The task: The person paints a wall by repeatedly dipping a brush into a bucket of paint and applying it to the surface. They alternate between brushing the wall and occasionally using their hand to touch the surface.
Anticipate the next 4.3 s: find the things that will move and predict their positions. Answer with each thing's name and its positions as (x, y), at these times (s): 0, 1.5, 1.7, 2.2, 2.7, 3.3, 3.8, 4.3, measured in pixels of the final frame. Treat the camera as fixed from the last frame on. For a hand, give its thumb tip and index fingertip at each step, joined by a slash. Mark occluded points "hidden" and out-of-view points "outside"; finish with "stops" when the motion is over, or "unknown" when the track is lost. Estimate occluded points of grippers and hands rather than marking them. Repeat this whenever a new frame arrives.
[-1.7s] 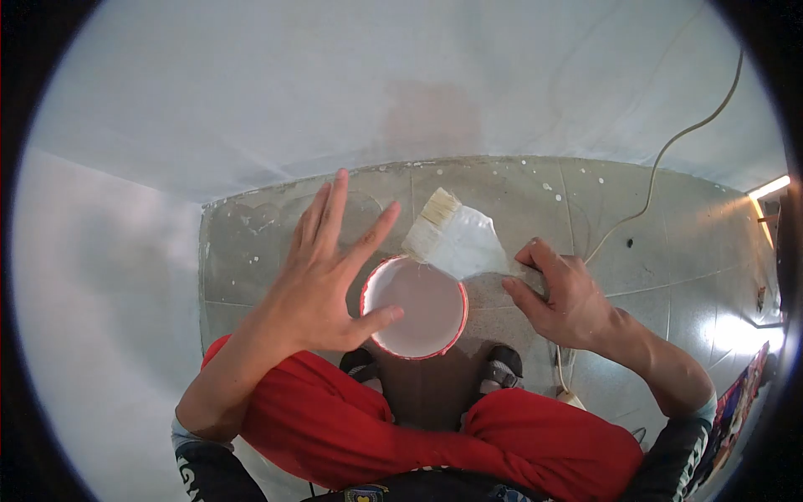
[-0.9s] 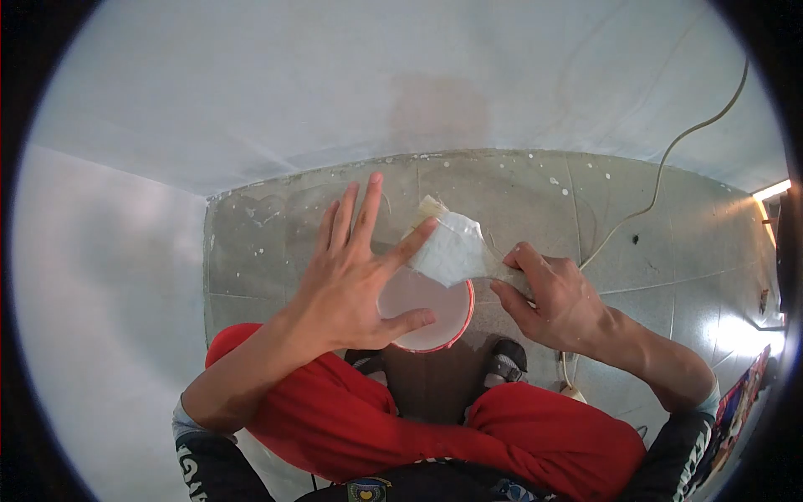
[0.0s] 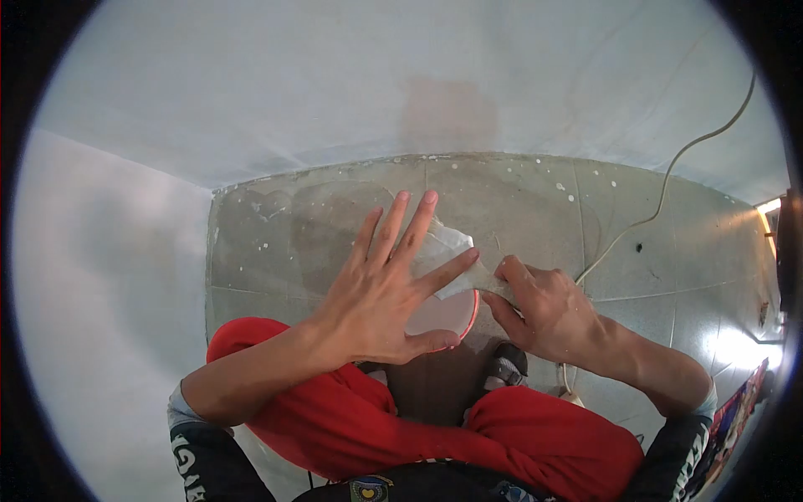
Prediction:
wide white paintbrush: (457, 257) (478, 233) (495, 215) (472, 228) (451, 230) (463, 231) (460, 235) (475, 214)
left hand: (457, 335)/(475, 252) (380, 198)/(417, 207) (382, 204)/(416, 209) (455, 304)/(469, 226) (452, 302)/(464, 234) (429, 273)/(437, 198) (418, 257)/(419, 183) (444, 279)/(452, 198)
right hand: (493, 298)/(509, 278) (517, 279)/(533, 258) (526, 263)/(544, 245) (515, 285)/(519, 268) (510, 296)/(504, 269) (519, 289)/(513, 269) (510, 282)/(521, 265) (521, 243)/(512, 265)

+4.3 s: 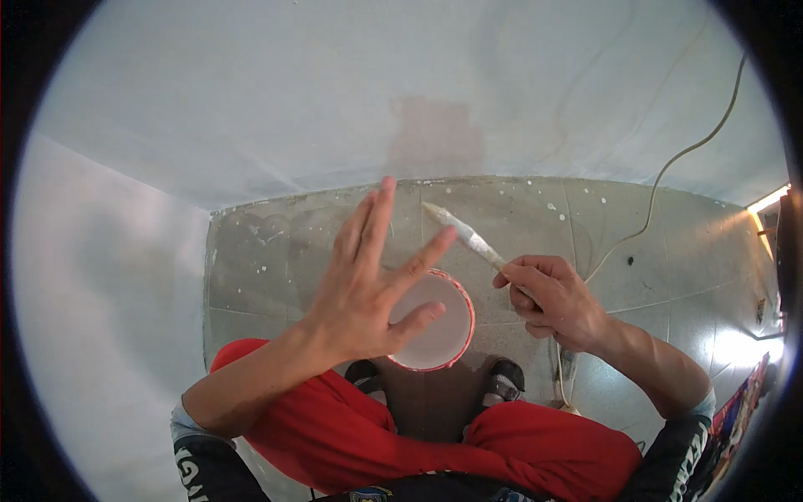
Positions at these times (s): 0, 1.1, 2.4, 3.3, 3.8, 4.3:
wide white paintbrush: (469, 237) (459, 263) (477, 234) (457, 267) (485, 232) (456, 248)
right hand: (512, 263)/(505, 284) (503, 279)/(491, 311) (528, 257)/(505, 291) (502, 305)/(494, 287) (527, 274)/(538, 251) (511, 282)/(510, 256)

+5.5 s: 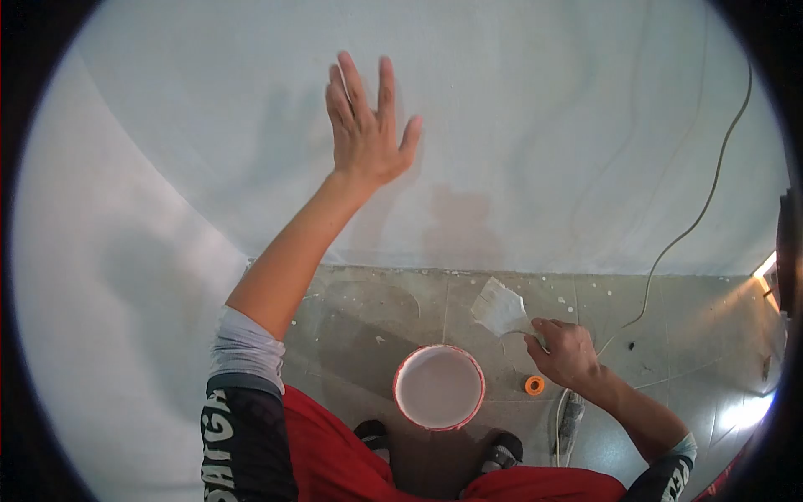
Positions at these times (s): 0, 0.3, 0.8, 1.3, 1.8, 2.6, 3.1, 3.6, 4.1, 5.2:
wide white paintbrush: (506, 312) (509, 311) (535, 311) (571, 311) (563, 317) (539, 311) (525, 303) (527, 306) (498, 289) (610, 252)
left hand: (417, 116)/(391, 57) (319, 67)/(267, 39) (296, 94)/(261, 83) unknown
right hand: (532, 340)/(537, 322) (534, 337)/(540, 321) (557, 344)/(569, 330) (589, 360)/(597, 355) (585, 359)/(589, 353) (558, 353)/(573, 341) (543, 343)/(557, 336) (544, 341)/(556, 334) (510, 319)/(520, 319) (621, 277)/(625, 286)

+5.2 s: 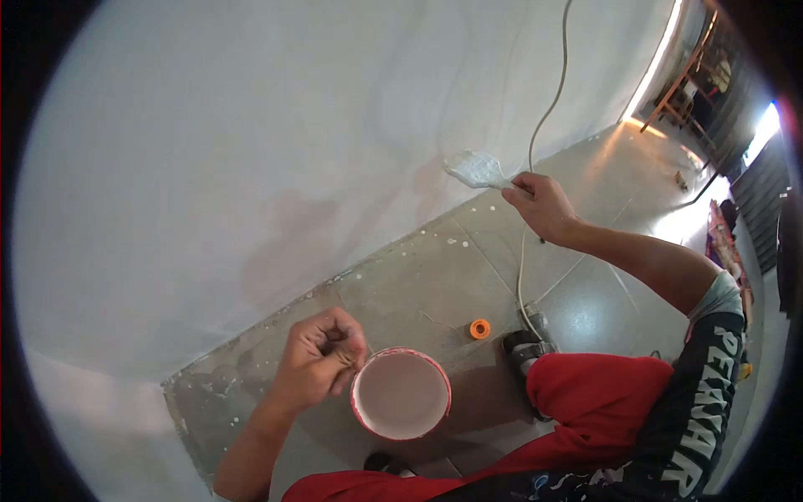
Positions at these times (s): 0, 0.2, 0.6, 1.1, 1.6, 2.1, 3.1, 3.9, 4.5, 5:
wide white paintbrush: (482, 172) (498, 160) (480, 167) (493, 167) (510, 159) (514, 144) (508, 165) (522, 126) (508, 58) (520, 105)
left hand: (362, 331)/(352, 344) (423, 329)/(415, 342) (437, 348)/(428, 371) (480, 390)/(483, 414) (470, 386)/(467, 387) (427, 342)/(417, 338) (421, 353)/(403, 344) (424, 370)/(403, 360) (430, 362)/(409, 352) (432, 370)/(406, 360)
right hand: (507, 189)/(515, 195) (516, 179)/(522, 186) (489, 189)/(490, 190) (495, 190)/(497, 187) (516, 177)/(518, 171) (520, 165)/(522, 163) (517, 179)/(522, 184) (525, 148)/(529, 151) (515, 83)/(518, 76) (535, 120)/(534, 130)

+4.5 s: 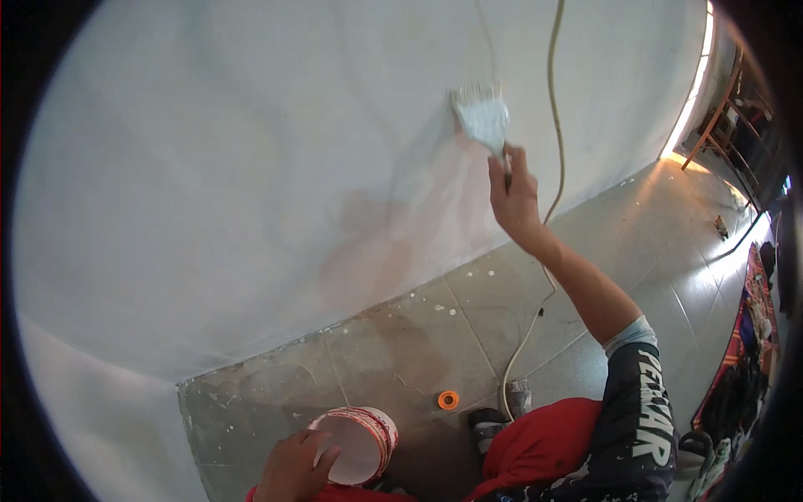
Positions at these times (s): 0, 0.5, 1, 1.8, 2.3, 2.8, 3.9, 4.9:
wide white paintbrush: (487, 123) (498, 188) (535, 22) (471, 273) (467, 327) (448, 339) (380, 391) (387, 384)
red-rimmed paint bucket: (354, 446) (354, 446) (354, 446) (354, 446) (354, 446) (356, 440) (386, 393) (386, 393)
left hand: (338, 451)/(330, 436) (339, 458)/(326, 441) (344, 457)/(335, 438) (321, 467)/(315, 447) (280, 432)/(300, 438) (295, 445)/(329, 440) (397, 481)/(393, 481) (395, 480)/(393, 479)
right hand: (493, 158)/(501, 147) (515, 207)/(512, 220) (538, 9)/(533, 31) (488, 278)/(490, 292) (486, 325)/(495, 339) (469, 338)/(481, 351) (398, 396)/(389, 387) (412, 373)/(419, 379)

